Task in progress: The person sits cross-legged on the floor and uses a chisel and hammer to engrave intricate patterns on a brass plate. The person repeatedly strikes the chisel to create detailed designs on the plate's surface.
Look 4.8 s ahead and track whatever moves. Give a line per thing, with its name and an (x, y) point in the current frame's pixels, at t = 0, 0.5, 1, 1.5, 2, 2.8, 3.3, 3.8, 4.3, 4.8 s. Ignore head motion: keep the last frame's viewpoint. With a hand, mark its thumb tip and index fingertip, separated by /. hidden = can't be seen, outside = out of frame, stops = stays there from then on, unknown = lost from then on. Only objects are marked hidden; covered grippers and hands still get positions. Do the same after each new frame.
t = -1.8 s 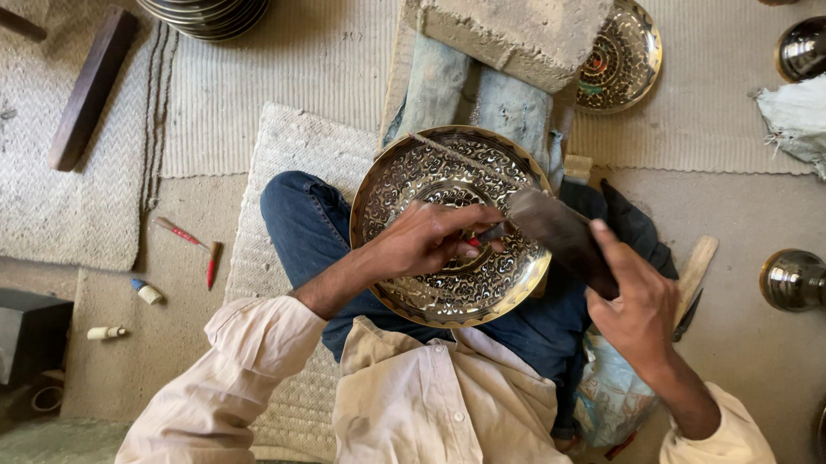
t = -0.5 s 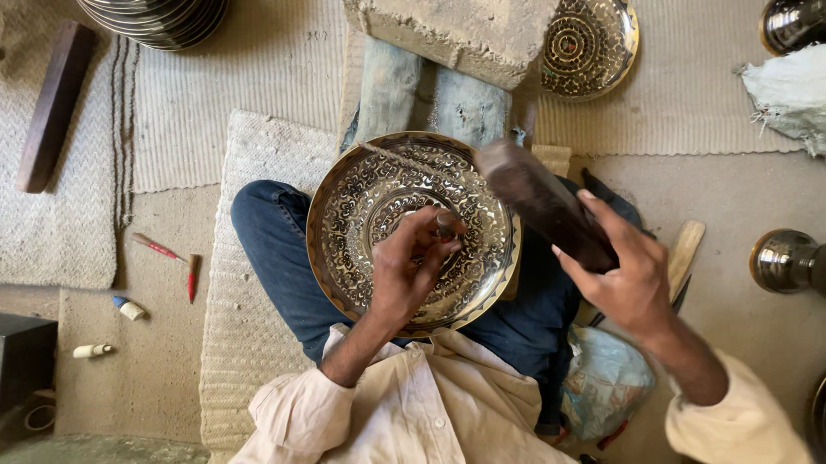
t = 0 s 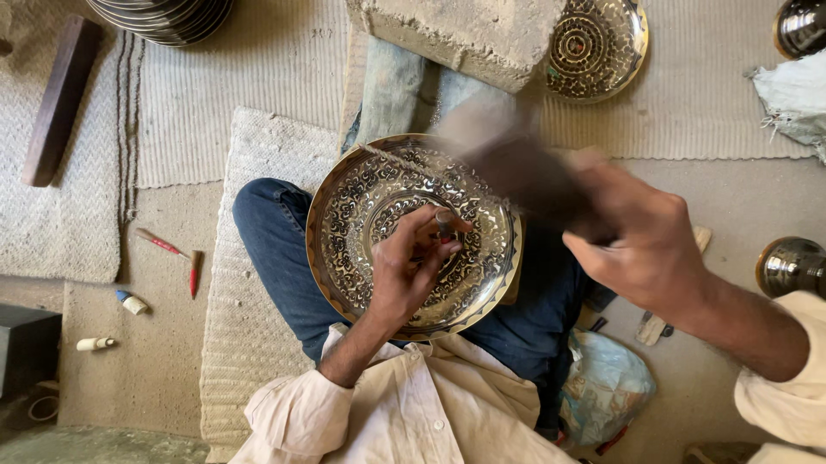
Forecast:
dark wooden mallet stick: (552, 184) (557, 206) (539, 178) (555, 207) (534, 177) (566, 193) (543, 226) (546, 207) (560, 225) (559, 219)
small red-handled chisel: (445, 228) (445, 233) (448, 230) (449, 238) (449, 232) (453, 239) stops
left hand: (452, 244)/(440, 209) (456, 244)/(443, 218) (456, 247)/(448, 210) (458, 245)/(448, 216) (451, 246)/(446, 208) (453, 256)/(450, 216) (459, 257)/(454, 227) (456, 257)/(455, 218) stops
right hand: (562, 223)/(550, 171) (563, 216)/(525, 158) (557, 214)/(527, 155) (557, 216)/(523, 159) (562, 216)/(524, 157) (559, 232)/(549, 168) (564, 252)/(533, 179) (573, 250)/(538, 181) (577, 250)/(560, 175) (590, 252)/(541, 187)

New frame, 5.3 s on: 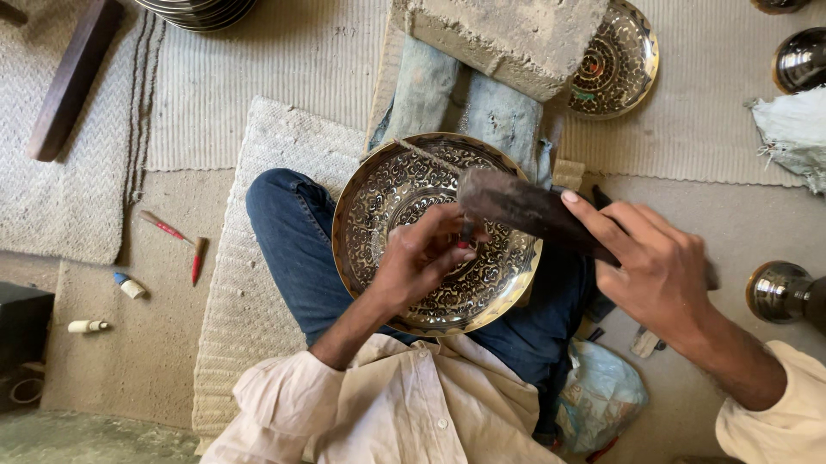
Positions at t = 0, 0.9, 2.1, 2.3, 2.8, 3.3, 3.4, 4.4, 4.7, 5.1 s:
dark wooden mallet stick: (578, 227) (567, 230) (594, 207) (593, 209) (622, 200) (620, 223) (567, 247) (567, 254) (577, 230) (572, 237)
small red-handled chisel: (465, 236) (471, 243) (473, 244) (472, 243) (471, 242) (472, 254) stops
left hand: (469, 251)/(471, 208) (472, 259)/(477, 221) (471, 259)/(479, 219) (472, 261)/(482, 221) (470, 256)/(479, 221) (471, 269)/(480, 229) (473, 268)/(484, 237) (473, 271)/(485, 245) (470, 270)/(480, 234) (469, 272)/(483, 234)
right hand: (611, 251)/(570, 190) (595, 264)/(557, 205) (589, 264)/(595, 184) (592, 264)/(593, 188) (595, 255)/(609, 190) (594, 272)/(610, 210) (586, 279)/(582, 215) (581, 278)/(576, 212) (574, 278)/(590, 201) (583, 275)/(587, 206)

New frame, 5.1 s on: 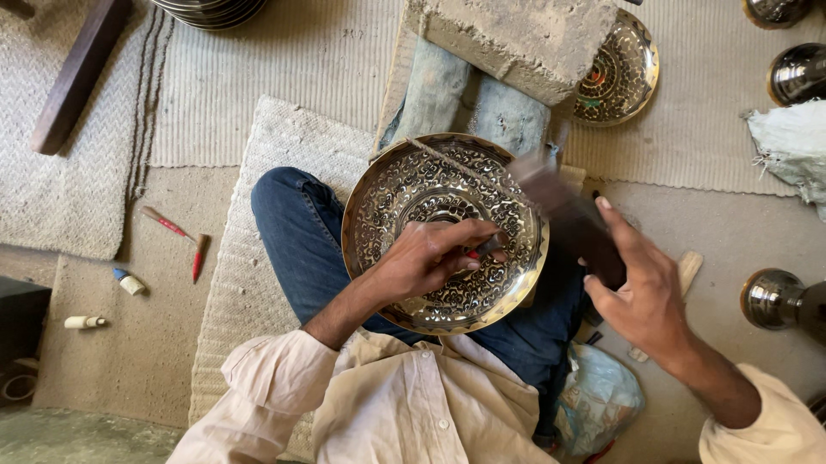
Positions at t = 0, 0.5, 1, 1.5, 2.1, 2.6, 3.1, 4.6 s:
dark wooden mallet stick: (581, 232) (654, 206) (650, 244) (592, 240) (582, 239) (575, 262) (605, 241) (566, 270)
left hand: (480, 265)/(494, 228) (479, 260)/(491, 222) (473, 267)/(489, 228) (473, 266)/(493, 231) (471, 269)/(494, 233) (470, 270)/(492, 244) (471, 259)/(487, 221) (467, 277)/(491, 245)
right hand: (589, 271)/(598, 201) (601, 265)/(662, 194) (608, 265)/(669, 225) (584, 284)/(604, 219) (577, 284)/(603, 212) (593, 283)/(584, 220) (591, 282)/(626, 211) (584, 301)/(596, 238)

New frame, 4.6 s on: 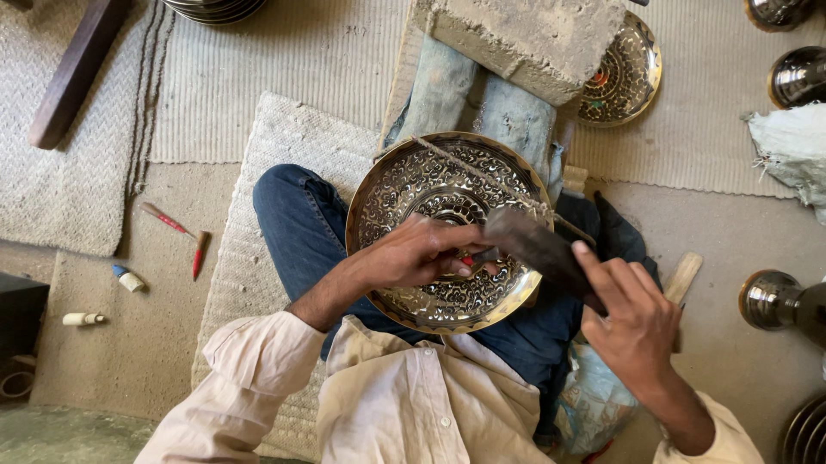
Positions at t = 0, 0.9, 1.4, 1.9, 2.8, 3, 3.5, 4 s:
dark wooden mallet stick: (570, 271) (591, 254) (564, 262) (615, 297) (641, 308) (642, 317) (661, 287) (667, 276)
small red-handled chisel: (479, 258) (481, 258) (480, 251) hidden hidden (463, 286) (511, 223) (517, 237)
left hand: (472, 277)/(496, 245) (471, 276)/(498, 241) (474, 268)/(496, 241) (398, 317)/(399, 304) (402, 305)/(405, 292) (445, 298)/(453, 286) (502, 240)/(527, 198) (508, 252)/(535, 217)
right hand: (588, 302)/(601, 238) (598, 300)/(604, 237) (593, 302)/(598, 249) (557, 296)/(589, 291) (568, 290)/(601, 292) (565, 293)/(623, 274) (591, 308)/(628, 296) (628, 298)/(707, 263)

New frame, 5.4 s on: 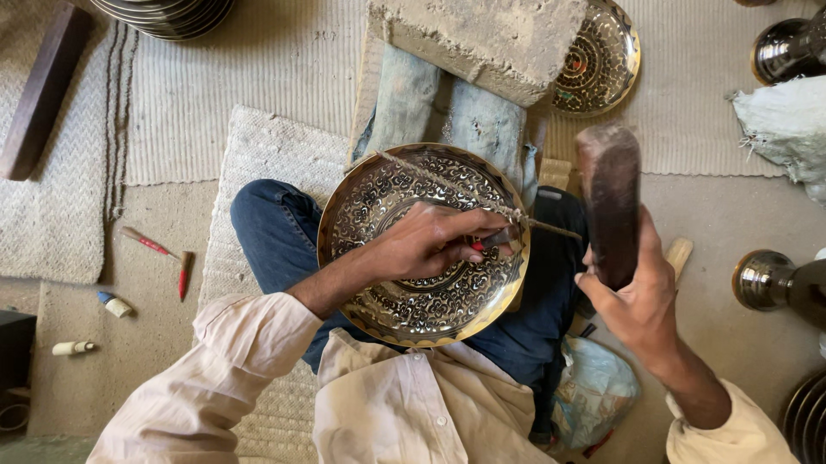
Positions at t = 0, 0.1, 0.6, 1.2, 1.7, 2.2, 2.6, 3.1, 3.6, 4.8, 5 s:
dark wooden mallet stick: (613, 219) (567, 241) (608, 214) (586, 235) (593, 244) (617, 228) (580, 199) (566, 213) (573, 183) (566, 187) (675, 131)
small red-handled chisel: (489, 241) (487, 242) (490, 242) (488, 242) (466, 215) (474, 218) (475, 217) (472, 221) (472, 218) (464, 203) (466, 204)
left hand: (478, 260)/(500, 225) (478, 260)/(500, 227) (480, 260)/(503, 226) (478, 256)/(502, 221) (470, 233)/(481, 193) (471, 238)/(481, 193) (473, 236)/(477, 195) (472, 237)/(481, 195) (472, 237)/(481, 193) (466, 222)/(463, 178) (468, 223)/(466, 180)
right hand: (587, 272)/(616, 204) (587, 272)/(609, 205) (586, 270)/(609, 199) (604, 271)/(597, 209) (559, 280)/(612, 226) (586, 262)/(652, 219) (581, 246)/(600, 171) (586, 238)/(580, 163) (579, 230)/(589, 151) (600, 203)/(579, 145) (593, 198)/(674, 116)

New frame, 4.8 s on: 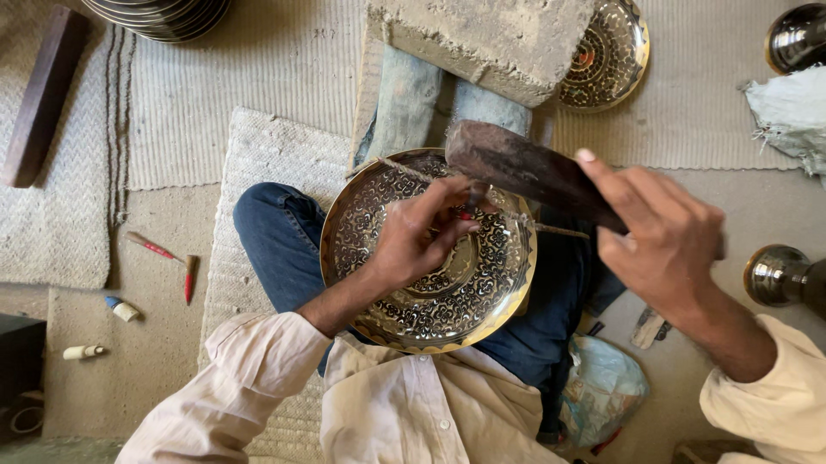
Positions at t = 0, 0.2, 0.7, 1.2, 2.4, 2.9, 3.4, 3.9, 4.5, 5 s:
dark wooden mallet stick: (574, 188) (689, 135) (551, 173) (551, 185) (567, 193) (568, 179) (543, 157) (541, 171) (562, 137) (563, 174)
small red-handled chisel: (470, 206) (472, 206) (473, 207) (473, 209) (471, 209) (448, 195) (457, 199) stops
left hand: (472, 225)/(469, 181) (474, 226)/(472, 182) (472, 226)/(470, 188) (469, 228)/(469, 193) (469, 222)/(469, 194) (459, 213)/(448, 172) (460, 215)/(454, 176) (463, 216)/(455, 175) (462, 216)/(456, 178) (460, 217)/(453, 188)
right hand: (609, 205)/(588, 147) (603, 202)/(689, 120) (585, 217)/(548, 149) (580, 218)/(570, 139) (589, 209)/(572, 139) (601, 187)/(547, 138) (562, 197)/(551, 126) (577, 196)/(534, 135) (580, 196)/(553, 126) (575, 191)/(562, 122)

